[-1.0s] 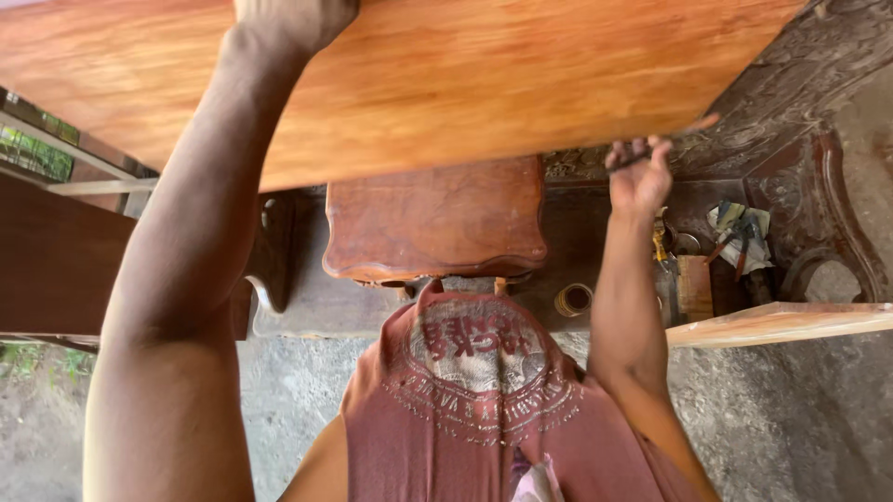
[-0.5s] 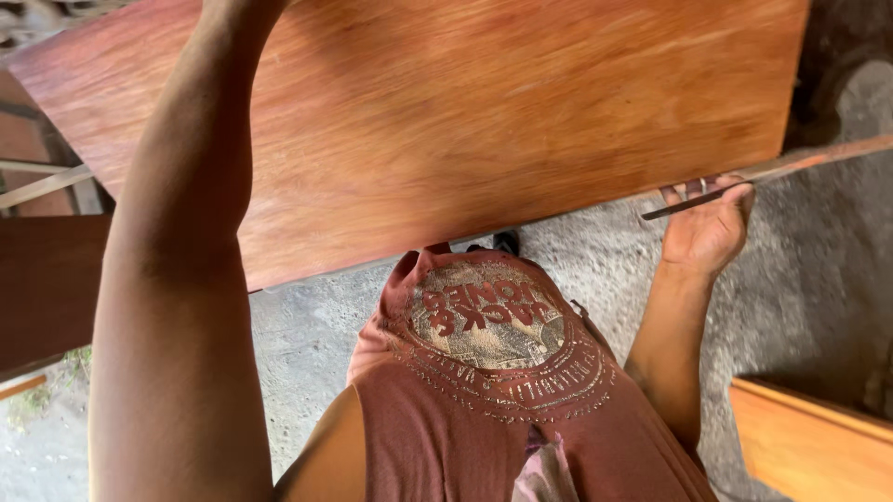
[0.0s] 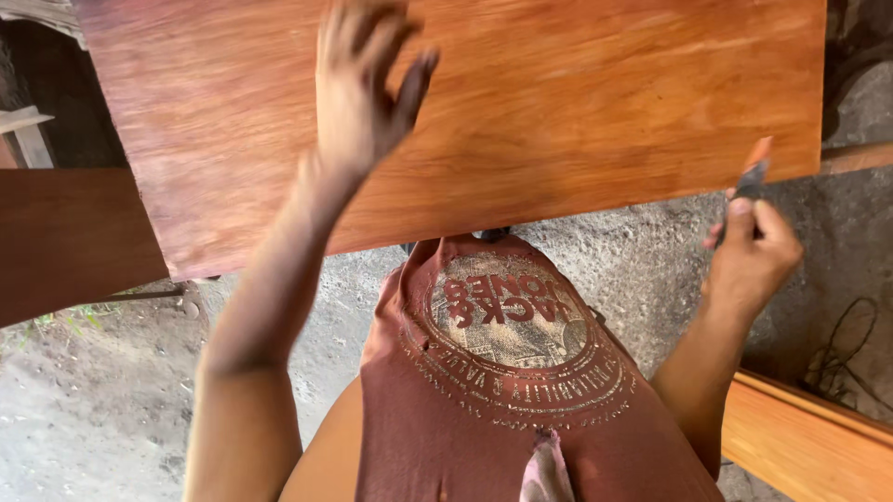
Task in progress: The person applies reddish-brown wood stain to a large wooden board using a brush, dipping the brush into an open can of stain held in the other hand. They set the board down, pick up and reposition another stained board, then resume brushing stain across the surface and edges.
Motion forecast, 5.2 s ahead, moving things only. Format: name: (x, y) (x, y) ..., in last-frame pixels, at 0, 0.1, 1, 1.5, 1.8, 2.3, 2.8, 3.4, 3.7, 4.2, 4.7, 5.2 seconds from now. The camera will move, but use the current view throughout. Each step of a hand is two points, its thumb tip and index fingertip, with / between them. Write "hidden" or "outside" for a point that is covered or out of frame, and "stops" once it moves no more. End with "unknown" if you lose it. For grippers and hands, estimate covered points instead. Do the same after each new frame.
thin metal putty knife with orange-stained tip: (748, 185) (686, 182) (550, 151) (563, 100) outside outside (423, 97) (310, 185) (291, 243) (351, 186) (296, 96) (195, 35)
left hand: (419, 70)/(402, 47) (397, 113)/(382, 93) (396, 161)/(378, 142) (403, 150)/(375, 118) (405, 145)/(374, 114) (401, 146)/(366, 110) (319, 216)/(266, 180) (173, 271)/(152, 264) (184, 262)/(161, 254) (215, 222)/(193, 203) (254, 188)/(205, 157) (246, 187)/(198, 157)
right hand: (732, 199)/(727, 194) (687, 199)/(694, 185) (577, 161)/(568, 139) (576, 121)/(569, 99) outside (475, 7)/outside (446, 106)/(428, 94) (331, 188)/(311, 179) (309, 235)/(283, 231) (374, 204)/(358, 183) (321, 117)/(307, 103) (201, 31)/(193, 30)

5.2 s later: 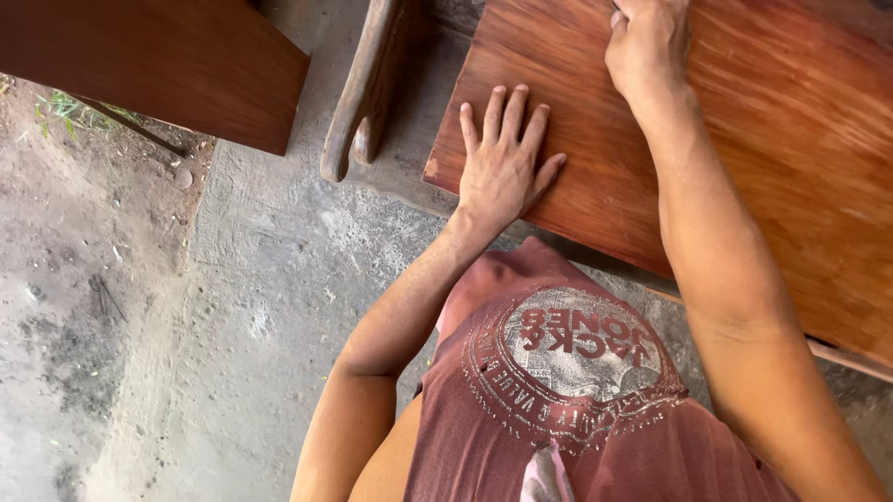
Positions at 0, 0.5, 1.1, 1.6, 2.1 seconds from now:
thin metal putty knife with orange-stained tip: (614, 6) outside outside outside outside
right hand: (626, 8)/(617, 1) (617, 9)/outside (552, 9)/outside outside (566, 1)/outside

